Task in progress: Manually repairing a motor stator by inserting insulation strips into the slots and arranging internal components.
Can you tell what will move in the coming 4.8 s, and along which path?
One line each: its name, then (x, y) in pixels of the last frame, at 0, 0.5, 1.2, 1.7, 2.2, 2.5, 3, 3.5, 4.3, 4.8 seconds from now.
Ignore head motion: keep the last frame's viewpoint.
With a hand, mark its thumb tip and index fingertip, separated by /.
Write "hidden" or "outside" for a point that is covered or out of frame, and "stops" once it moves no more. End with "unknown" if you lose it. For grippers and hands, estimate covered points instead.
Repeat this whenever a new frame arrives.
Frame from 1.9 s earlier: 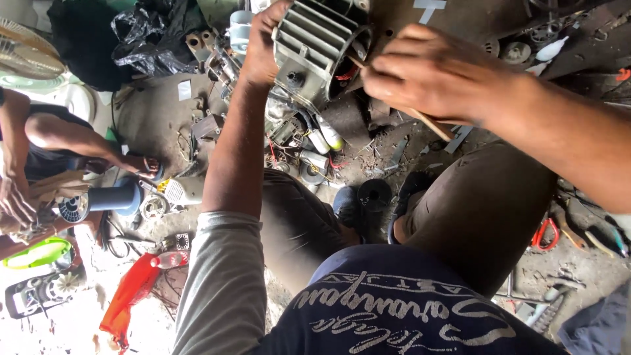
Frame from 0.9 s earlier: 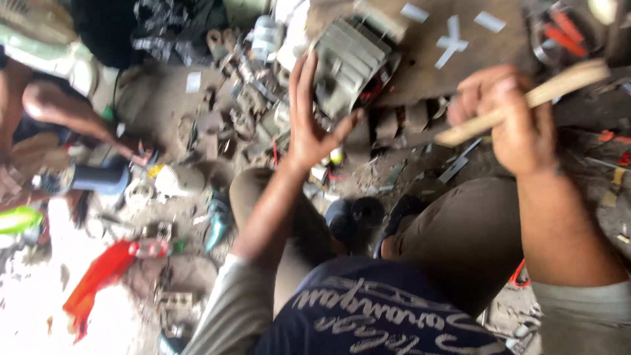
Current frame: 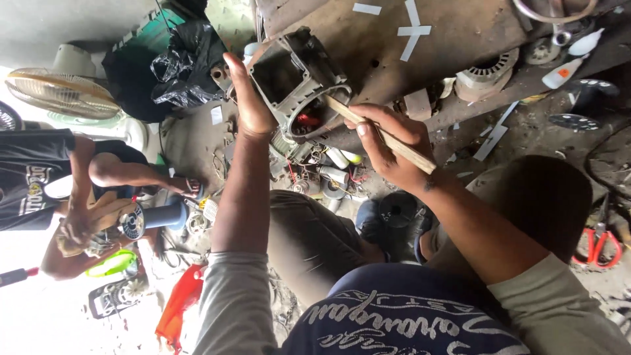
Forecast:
grey finned motor stator housing: (299, 84) (300, 72) (295, 69) (296, 65) (297, 64) (295, 61) (294, 60) (298, 65) (290, 79) (251, 96)
flat wooden stick: (381, 134) (370, 122) (355, 120) (350, 122) (356, 118) (344, 122) (327, 127) (313, 130) outside outside
white insulation strip: (414, 31) (414, 31) (414, 31) (414, 31) (414, 31) (414, 31) (414, 31) (414, 31) (414, 31) (411, 107)
left hand: (221, 62)/(255, 41) (239, 57)/(287, 30) (239, 56)/(278, 26) (242, 52)/(280, 27) (244, 51)/(281, 29) (244, 48)/(284, 27) (244, 47)/(282, 26) (246, 50)/(286, 34) (235, 66)/(272, 43) (232, 158)/(242, 160)
right hand: (362, 127)/(351, 108) (348, 115)/(340, 101) (340, 111)/(330, 100) (337, 117)/(326, 105) (347, 112)/(332, 103) (348, 112)/(330, 105) (321, 120)/(318, 109) (316, 127)/(315, 108) (426, 9)/outside (385, 124)/(385, 125)

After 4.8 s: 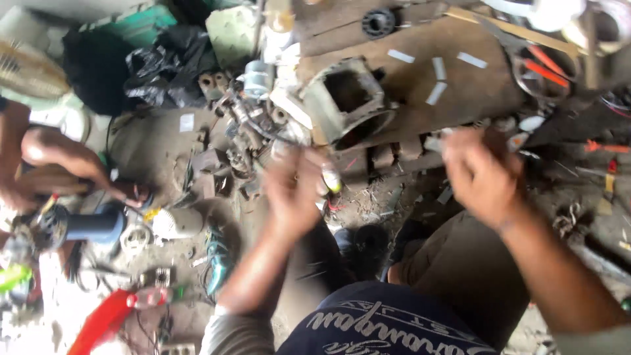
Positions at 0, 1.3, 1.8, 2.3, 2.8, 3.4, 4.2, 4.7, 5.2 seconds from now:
grey finned motor stator housing: (349, 103) (349, 103) (374, 77) (362, 86) (360, 87) (362, 96) (344, 102) (358, 100) (336, 106)
white insulation strip: (435, 144) (349, 207) (368, 129) hidden hidden hidden hidden hidden hidden
left hand: (316, 156)/(320, 160) (347, 203)/(348, 202) (304, 71)/(312, 50) (320, 63)/(334, 72) (320, 64)/(336, 68) (319, 60)/(329, 71) (311, 67)/(312, 70) (324, 68)/(332, 71) (288, 94)/(300, 73)
right hand: (445, 151)/(444, 152) (352, 202)/(352, 198) (386, 119)/(385, 120) (373, 121)/(377, 129) (366, 123)/(369, 129) (380, 135)/(369, 125) (368, 150)/(368, 132) (373, 141)/(370, 136) (367, 144)/(370, 138)

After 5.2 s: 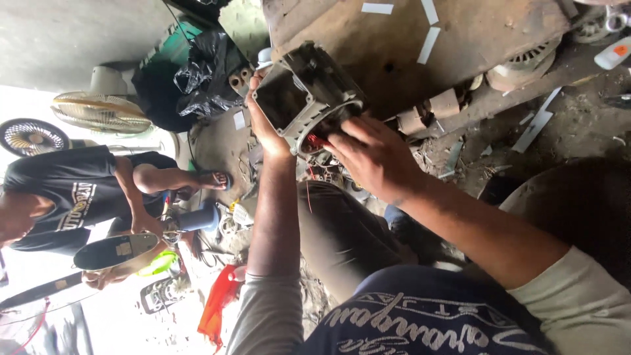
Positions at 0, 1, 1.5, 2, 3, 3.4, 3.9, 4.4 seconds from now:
grey finned motor stator housing: (308, 99) (310, 96) (311, 97) (316, 134) (260, 156) (244, 174) (247, 158) (233, 145)
left hand: (254, 104)/(256, 80) (252, 79)/(271, 58) (246, 90)/(285, 53) (251, 99)/(256, 56) (258, 172)/(225, 154) (283, 186)/(241, 152) (301, 173)/(306, 172) (288, 147)/(276, 128)
right hand: (329, 145)/(330, 138) (335, 142)/(324, 138) (341, 149)/(332, 137) (344, 172)/(361, 158) (397, 129)/(398, 125) (311, 188)/(303, 181) (306, 175)/(300, 148) (296, 161)/(292, 149)

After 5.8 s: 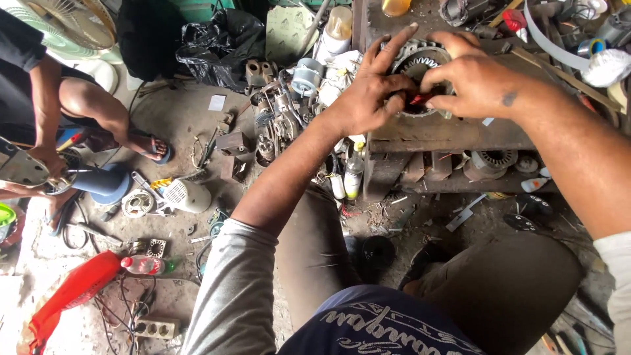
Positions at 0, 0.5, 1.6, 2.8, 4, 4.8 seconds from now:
grey finned motor stator housing: (422, 79) (423, 73) (427, 72) (426, 71) (435, 67) (429, 71)
left hand: (408, 102)/(419, 97) (419, 100)/(410, 95) (424, 101)/(419, 96) (412, 115)/(416, 91) (430, 108)/(427, 88) (423, 115)/(422, 85)
right hand: (433, 110)/(428, 99) (437, 105)/(441, 93) (434, 85)/(434, 27) (437, 100)/(448, 97) (454, 87)/(450, 88) (456, 97)/(456, 87)

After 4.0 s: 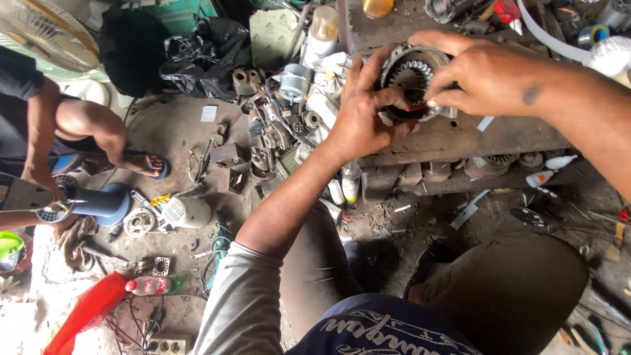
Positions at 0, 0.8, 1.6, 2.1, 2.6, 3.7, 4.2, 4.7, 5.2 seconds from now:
grey finned motor stator housing: (414, 83) (408, 89) (403, 85) (402, 88) (404, 88) (405, 84) (408, 88) (407, 96) (411, 115)
left hand: (413, 125)/(407, 105) (407, 133)/(402, 103) (406, 131)/(401, 102) (407, 130)/(407, 111) (406, 129)/(401, 110) (409, 131)/(405, 97) (409, 131)/(406, 91) (410, 143)/(408, 111) (380, 176)/(383, 142)
right hand: (436, 104)/(432, 104) (438, 118)/(437, 106) (408, 127)/(418, 125) (410, 100)/(400, 39) (422, 119)/(430, 109) (421, 118)/(428, 110) (402, 118)/(414, 102) (434, 117)/(413, 73) (439, 125)/(444, 76)

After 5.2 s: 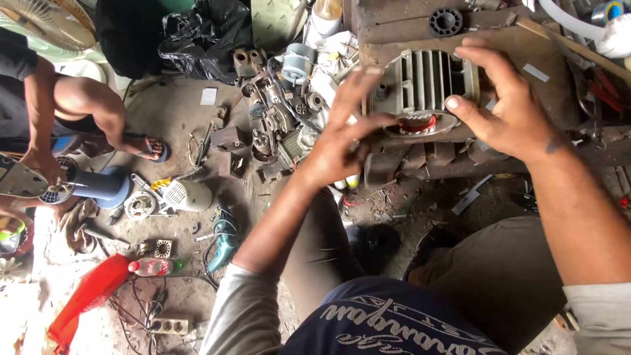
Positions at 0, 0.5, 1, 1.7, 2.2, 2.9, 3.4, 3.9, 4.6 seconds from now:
grey finned motor stator housing: (424, 91) (421, 90) (437, 92) (471, 95) (456, 86) (446, 84) (449, 83) (461, 87) (471, 92)
left hand: (389, 154)/(394, 118) (399, 169)/(398, 160) (364, 176)/(355, 156) (457, 72)/(450, 49) (450, 131)/(457, 113) (442, 134)/(453, 114) (449, 130)/(456, 112) (429, 148)/(445, 124) (449, 138)/(460, 127)
right hand: (452, 101)/(461, 49) (460, 89)/(460, 35) (473, 88)/(476, 51) (458, 173)/(440, 161) (452, 130)/(462, 111) (432, 132)/(438, 114) (436, 131)/(447, 107) (468, 133)/(479, 120) (501, 128)/(541, 104)

